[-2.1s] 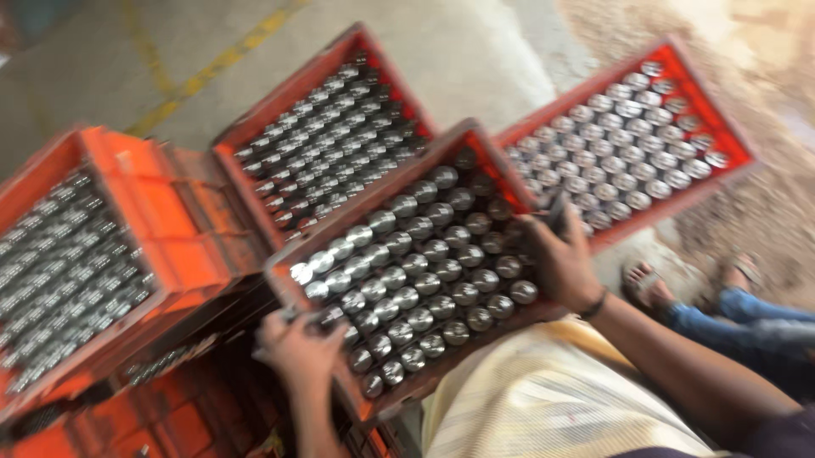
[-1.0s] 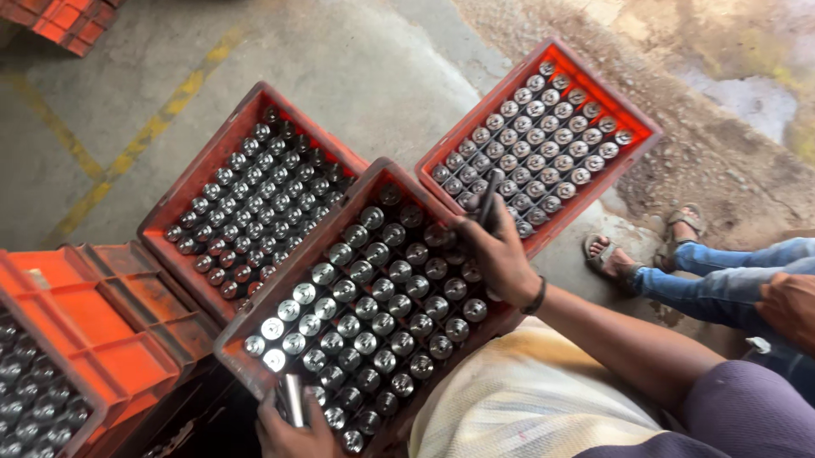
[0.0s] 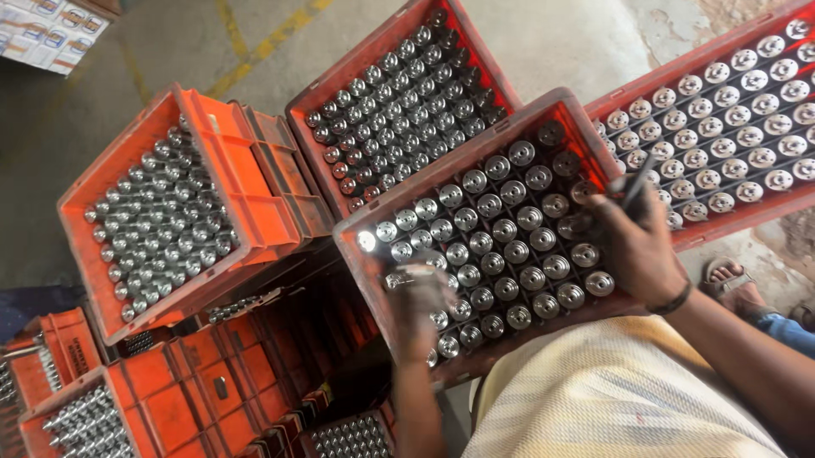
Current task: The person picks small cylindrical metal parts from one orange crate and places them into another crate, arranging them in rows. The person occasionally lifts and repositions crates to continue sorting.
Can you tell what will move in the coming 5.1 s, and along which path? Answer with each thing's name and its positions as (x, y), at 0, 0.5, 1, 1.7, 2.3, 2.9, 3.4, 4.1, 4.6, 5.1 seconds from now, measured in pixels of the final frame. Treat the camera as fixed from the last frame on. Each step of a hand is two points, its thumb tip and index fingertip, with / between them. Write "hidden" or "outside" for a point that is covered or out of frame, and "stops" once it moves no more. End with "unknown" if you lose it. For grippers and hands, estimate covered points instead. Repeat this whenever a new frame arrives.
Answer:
dark pen-like rod tool: (635, 184) (604, 203) (671, 185) (584, 222) (701, 174) (667, 211) (613, 240) (681, 200) (684, 218) (680, 220)
shiny metal cylinder: (410, 279) (543, 300) (385, 279) hidden hidden hidden hidden hidden hidden hidden
shiny metal cylinder: hidden hidden hidden (531, 307) (404, 280) hidden hidden hidden hidden hidden
shiny metal cylinder: hidden hidden hidden hidden hidden (376, 291) (558, 307) (439, 265) (446, 262) (447, 261)
left hand: (420, 289)/(430, 260) (561, 311)/(551, 285) (399, 278)/(377, 260) (548, 315)/(535, 297) (418, 280)/(389, 271) (396, 287)/(381, 277) (589, 312)/(579, 282) (455, 279)/(432, 257) (459, 268)/(435, 249) (462, 268)/(437, 247)
right hand: (597, 202)/(613, 191) (568, 218)/(585, 207) (628, 197)/(645, 189) (557, 241)/(569, 227) (652, 187)/(671, 176) (621, 225)/(623, 218) (579, 262)/(596, 226) (639, 220)/(650, 209) (644, 235)/(656, 223) (643, 236)/(651, 224)

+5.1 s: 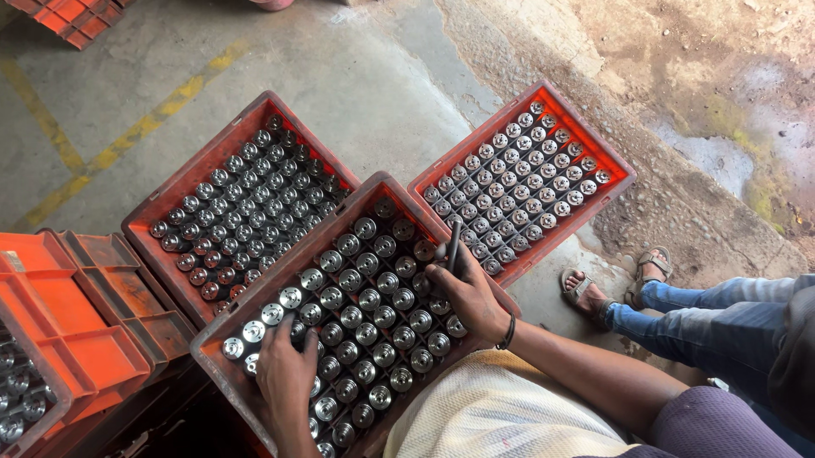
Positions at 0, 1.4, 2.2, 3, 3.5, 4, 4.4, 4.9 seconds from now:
dark pen-like rod tool: (452, 249) (406, 273) (471, 234) (434, 255) (454, 250) (478, 237) (476, 238) (471, 239)
shiny metal cylinder: hidden (394, 341) (331, 297) hidden hidden hidden hidden hidden
shiny metal cylinder: hidden hidden hidden (414, 327) (415, 337) (335, 326) (325, 310) (324, 307)
left hand: (313, 336)/(287, 322) (405, 347)/(405, 325) (352, 296)/(320, 295) (427, 324)/(424, 299) (435, 342)/(426, 324) (355, 322)/(334, 319) (343, 309)/(318, 303) (342, 306)/(316, 299)
right hand: (432, 268)/(436, 257) (381, 301)/(391, 285) (448, 249)/(457, 237) (411, 274)/(419, 260) (429, 254)/(437, 243) (453, 247)/(464, 236) (449, 249)/(459, 239) (445, 252)/(454, 241)

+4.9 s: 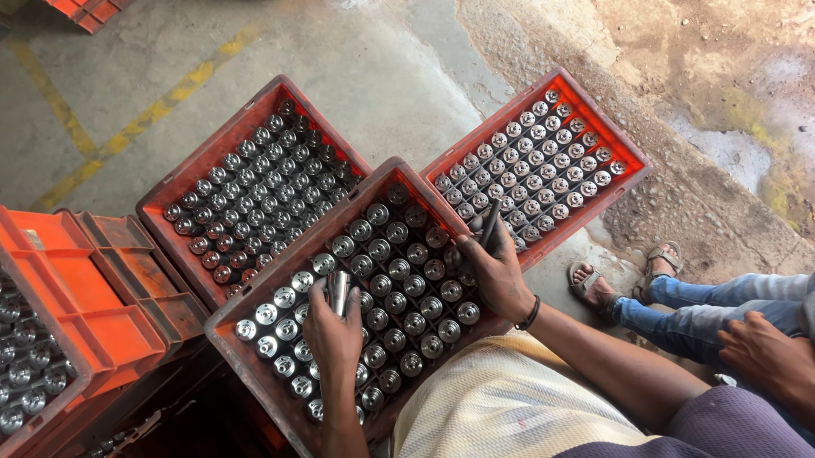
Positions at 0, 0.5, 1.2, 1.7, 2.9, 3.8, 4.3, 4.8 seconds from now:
dark pen-like rod tool: (489, 226) (489, 227) (489, 235) (471, 231) (511, 224) (517, 238) (540, 233) (533, 247)
shiny metal cylinder: hidden hidden (365, 269) (424, 319) (373, 276) hidden hidden hidden
shiny metal cylinder: hidden hidden hidden hidden hidden (382, 269) (440, 318) (506, 319)
left hand: (357, 291)/(330, 284) (360, 289)/(343, 277) (382, 274)/(352, 268) (442, 318)/(429, 297) (385, 275)/(367, 264) (407, 261)/(372, 253) (456, 328)/(452, 315) (526, 324)/(510, 306)
right hand: (463, 239)/(472, 228) (463, 240)/(472, 229) (465, 249)/(474, 239) (446, 247)/(454, 236) (487, 239)/(495, 230) (490, 246)/(496, 235) (511, 246)/(520, 238) (506, 265)/(518, 257)

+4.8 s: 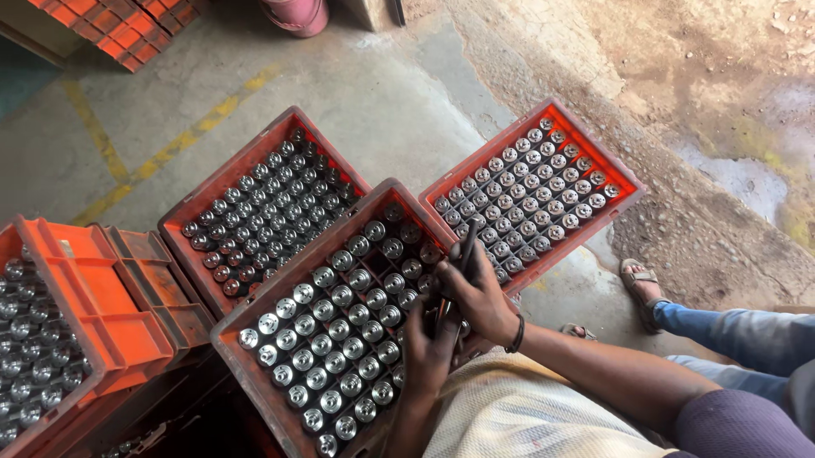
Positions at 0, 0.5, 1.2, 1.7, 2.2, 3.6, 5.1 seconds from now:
dark pen-like rod tool: (466, 251) (519, 213) (505, 184) (475, 187) (540, 137) (485, 170) (530, 143)
shiny metal cylinder: (442, 314) (411, 282) hidden hidden hidden hidden hidden
shiny metal cylinder: hidden hidden (388, 215) (444, 252) (395, 222) hidden hidden
shiny metal cylinder: hidden hidden hidden hidden hidden (456, 234) (403, 195)
left hand: (456, 317)/(449, 304) (432, 279)/(415, 272) (402, 215)/(380, 206) (457, 254)/(454, 245) (411, 225)/(385, 204) (465, 230)/(456, 218) (416, 191)/(397, 178)
right hand: (442, 266)/(453, 259) (494, 222)/(503, 213) (479, 195)/(485, 191) (450, 203)/(460, 195) (510, 144)/(519, 140) (461, 181)/(470, 173) (505, 148)/(513, 144)

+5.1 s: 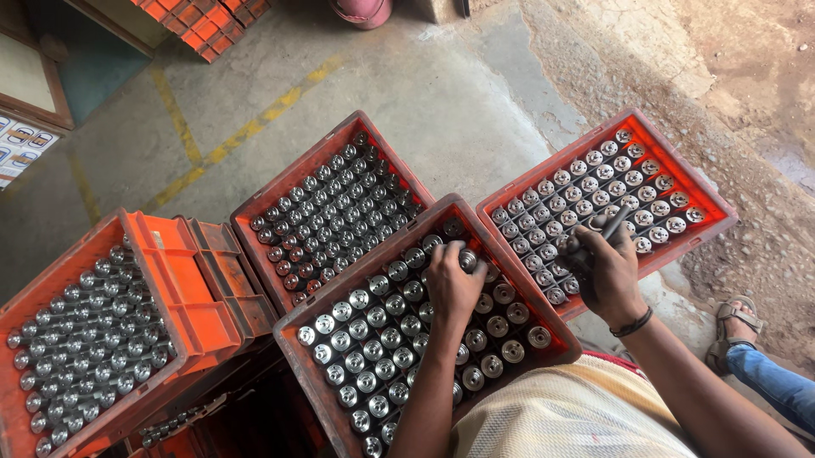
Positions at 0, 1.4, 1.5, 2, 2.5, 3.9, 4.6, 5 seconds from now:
dark pen-like rod tool: (611, 226) (610, 272) (613, 275) (572, 263) (626, 227) (560, 258) (594, 240) (570, 248)
shiny metal cylinder: (452, 228) (464, 250) (464, 255) (530, 329) (471, 280) hidden hidden hidden
shiny metal cylinder: hidden hidden hidden (441, 257) (441, 257) (514, 320) (433, 251) (433, 251)
shiny metal cylinder: hidden hidden hidden (422, 269) (422, 269) (422, 269) (417, 266) (425, 301)
left hand: (479, 258)/(461, 242) (484, 249)/(458, 238) (482, 252)/(456, 243) (550, 337)/(536, 313) (495, 287)/(472, 271) (535, 336)/(520, 313) (435, 266)/(402, 257) (427, 309)/(444, 307)
right hand: (582, 228)/(591, 223) (574, 267)/(587, 252) (576, 272)/(589, 258) (540, 267)/(555, 255) (587, 227)/(603, 216) (530, 256)/(543, 244) (563, 240)/(574, 223) (539, 250)/(553, 239)

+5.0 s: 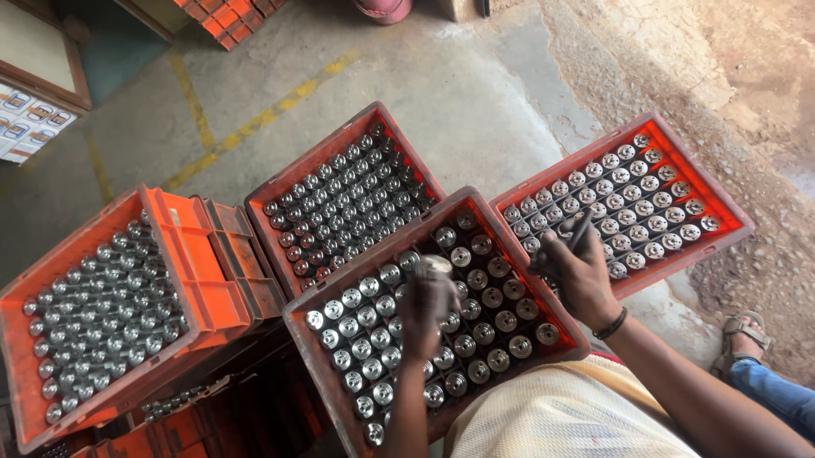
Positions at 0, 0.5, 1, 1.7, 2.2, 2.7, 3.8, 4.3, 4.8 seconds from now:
dark pen-like rod tool: (578, 234) (556, 236) (576, 228) (533, 246) (536, 245) (594, 217) (515, 259) (525, 255) (571, 221)
shiny metal cylinder: (433, 277) (500, 314) (420, 249) stops
shiny metal cylinder: (409, 261) (409, 261) (404, 260) (495, 306) (492, 313) (401, 262) stops
shiny metal cylinder: (390, 275) (390, 275) (390, 275) (390, 275) (390, 275) (382, 276) (493, 322) (490, 322) (384, 284)
left hand: (435, 284)/(452, 285) (518, 315)/(512, 310) (422, 261)/(388, 248) (508, 309)/(503, 300) (506, 323)/(498, 306) (398, 284)/(371, 270) (499, 316)/(501, 298) (505, 323)/(505, 312) (397, 301)/(368, 280)
right hand: (548, 235)/(562, 225) (525, 237)/(538, 226) (546, 232)/(559, 222) (501, 254)/(514, 246) (515, 244)/(530, 233) (564, 216)/(578, 207) (488, 270)/(499, 259) (500, 260)/(511, 252) (539, 225)/(554, 218)

